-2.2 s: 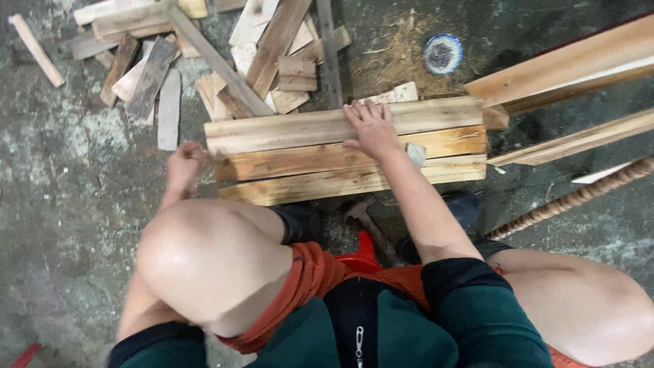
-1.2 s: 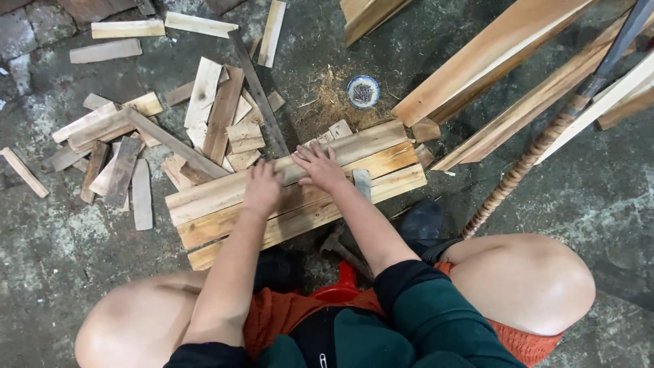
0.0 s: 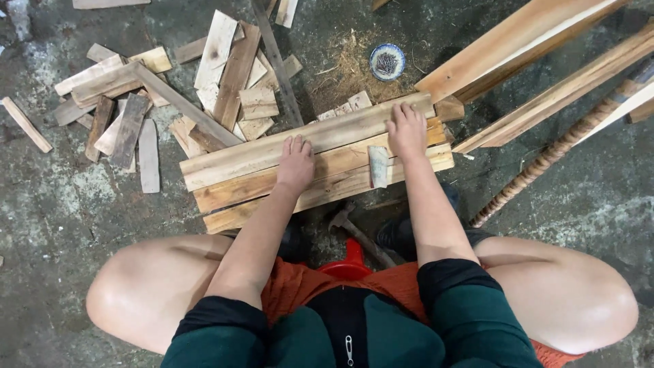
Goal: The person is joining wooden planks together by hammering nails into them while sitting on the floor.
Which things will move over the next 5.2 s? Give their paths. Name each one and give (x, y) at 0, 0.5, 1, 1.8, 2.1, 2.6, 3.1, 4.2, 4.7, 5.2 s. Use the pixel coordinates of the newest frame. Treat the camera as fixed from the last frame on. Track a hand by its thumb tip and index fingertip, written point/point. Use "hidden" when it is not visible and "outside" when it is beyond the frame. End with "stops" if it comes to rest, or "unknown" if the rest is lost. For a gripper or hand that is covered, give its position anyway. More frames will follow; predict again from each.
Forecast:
orange-toned wooden plank: (321, 166) (314, 172) (306, 167) (317, 165) stops
left hand: (310, 160)/(309, 151) (314, 161)/(307, 154) (304, 168)/(304, 150) (321, 170)/(315, 156) (319, 174)/(313, 154) (317, 169)/(311, 156) (316, 168)/(313, 161) (307, 162)/(298, 130) stops
right hand: (386, 123)/(393, 106) (390, 156)/(390, 139) (383, 150)/(382, 143) (414, 128)/(425, 117) (422, 121)/(442, 107) (420, 123)/(442, 110) (420, 125)/(439, 107) (423, 125)/(442, 110) (399, 86)/(394, 80) (395, 82)/(392, 83)

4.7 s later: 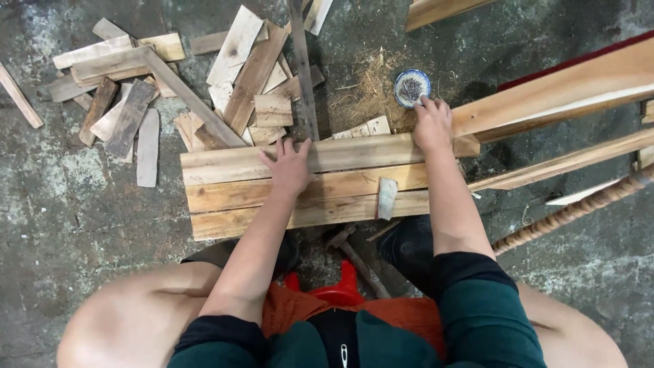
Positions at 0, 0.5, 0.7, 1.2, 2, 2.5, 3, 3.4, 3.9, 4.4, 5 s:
small metal nail: hidden hidden hidden (420, 97) (323, 151) (322, 150) (325, 149) (323, 149) (322, 149) (320, 157) (316, 159)
left hand: (313, 178)/(307, 143) (313, 177)/(309, 145) (313, 177)/(309, 144) (315, 176)/(309, 142) (305, 169)/(308, 140) (318, 164)/(314, 160) (320, 157)/(323, 155) (320, 157)/(323, 154) (322, 159)/(322, 157) stops
right hand: (419, 114)/(415, 106) (415, 106)/(411, 106) (416, 108)/(410, 102) (425, 110)/(419, 100) (322, 156)/(322, 154) (326, 155)/(326, 153) (327, 157)/(331, 146) (325, 156)/(326, 150) (325, 159)/(327, 152) (385, 161)/(386, 157) (466, 217)/(462, 210)

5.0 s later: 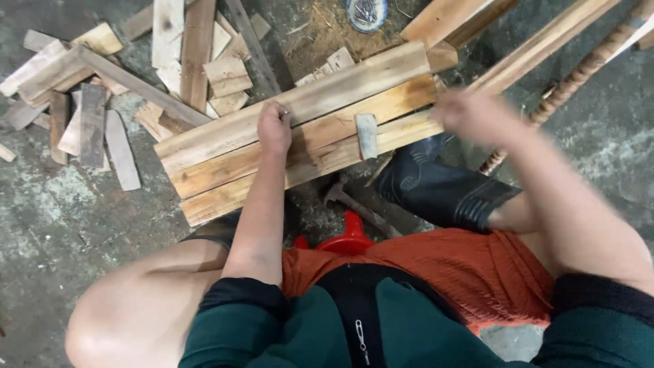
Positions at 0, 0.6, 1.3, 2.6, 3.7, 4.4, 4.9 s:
claw hammer: (360, 210) (349, 192) (349, 160) (326, 126) (347, 139) (322, 129) (373, 137)
small metal nail: (284, 114) (270, 111) (269, 113) (265, 106) (269, 113) stops
left hand: (289, 115)/(284, 114) (292, 114)/(287, 113) (290, 111)/(287, 112) (291, 108)/(287, 112) (253, 102)/(241, 105) (250, 107)/(239, 110) (277, 92)/(274, 91)
right hand: (442, 123)/(437, 118) (351, 197)/(354, 191) (329, 158)/(320, 123) (303, 120)/(320, 117) (322, 110)/(330, 118) (299, 126)/(313, 117) (360, 109)/(363, 121)

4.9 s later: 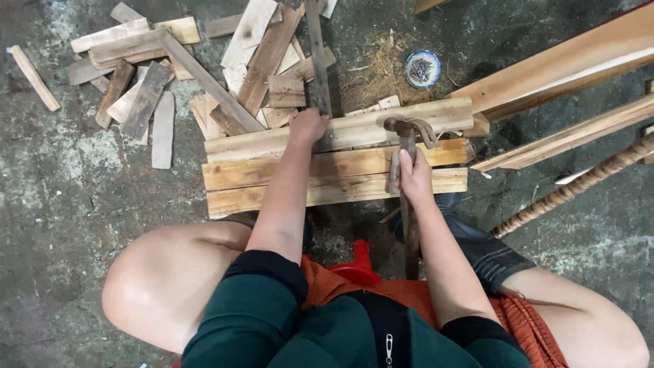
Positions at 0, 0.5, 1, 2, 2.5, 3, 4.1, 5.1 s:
claw hammer: (408, 179) (406, 184) (404, 184) (410, 185) (400, 180) (380, 173) (385, 175) (376, 167)
left hand: (323, 117)/(318, 115) (320, 120)/(313, 116) (329, 114)/(319, 124) (339, 118)/(329, 110) (327, 124)/(313, 119) (328, 127)/(315, 122) (326, 125)/(312, 121) (315, 123)/(310, 120)
right hand: (402, 151)/(401, 162) (395, 161)/(398, 169) (390, 165)/(392, 174) (397, 165)/(406, 169) (386, 165)/(392, 169) (367, 158)/(370, 166) (373, 154)/(374, 162) (359, 160)/(373, 161)

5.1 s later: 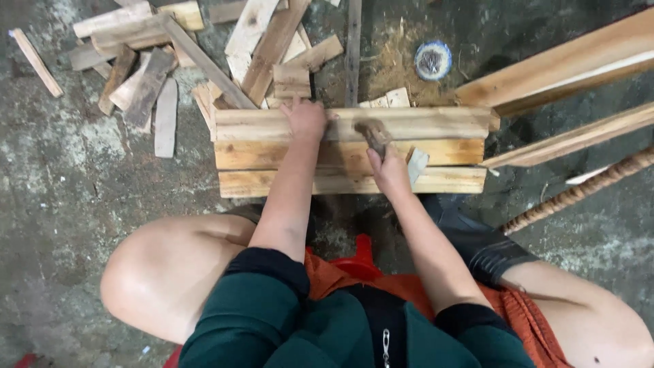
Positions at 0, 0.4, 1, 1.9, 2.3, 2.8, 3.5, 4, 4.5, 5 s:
claw hammer: (383, 158) (381, 159) (380, 154) (382, 155) (386, 158) (375, 161) (388, 149) (396, 156) (396, 166) (398, 167)
left hand: (322, 112)/(317, 109) (327, 114)/(318, 109) (324, 114)/(318, 110) (325, 113)/(319, 111) (327, 115)/(317, 111) (319, 112)/(317, 110) (316, 114)/(315, 108) (294, 95)/(291, 84) (208, 119)/(207, 125) (213, 141)/(216, 128)
right hand: (367, 150)/(381, 153) (363, 148)/(377, 151) (365, 146)/(378, 148) (371, 145)/(378, 151) (374, 149)/(382, 149) (359, 153)/(374, 151) (372, 138)/(384, 146) (384, 142)/(395, 149) stops

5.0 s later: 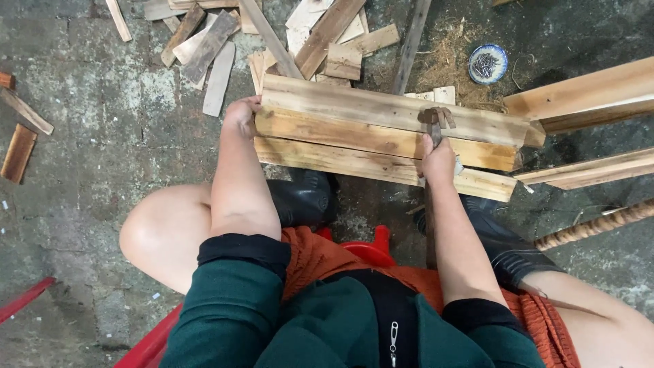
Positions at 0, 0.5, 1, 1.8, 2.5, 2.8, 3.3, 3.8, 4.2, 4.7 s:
claw hammer: (433, 166) (433, 154) (425, 156) (379, 192) (382, 197) (382, 197) (382, 197) (382, 197) (382, 197) (384, 184)
orange-toned wooden plank: (385, 140) (379, 141) (375, 143) (384, 137) (381, 136) (384, 135) (382, 137) (371, 140) (380, 139) (383, 131)
left hand: (257, 107)/(262, 95) (263, 108)/(254, 112) (256, 105)/(255, 110) (262, 100)/(252, 102) (259, 99)/(256, 100) (261, 98)/(259, 99) (261, 100)/(260, 100) (255, 103)/(253, 102) (256, 100)/(252, 102) (293, 78)/(291, 80)
right hand: (425, 134)/(434, 146) (423, 139)/(430, 146) (414, 143)/(423, 152) (376, 199)/(390, 187) (386, 110)/(391, 108) (390, 106)/(396, 105) (388, 108)/(395, 109) (387, 108)/(393, 108) (376, 155)/(385, 150) (391, 209)/(397, 198)

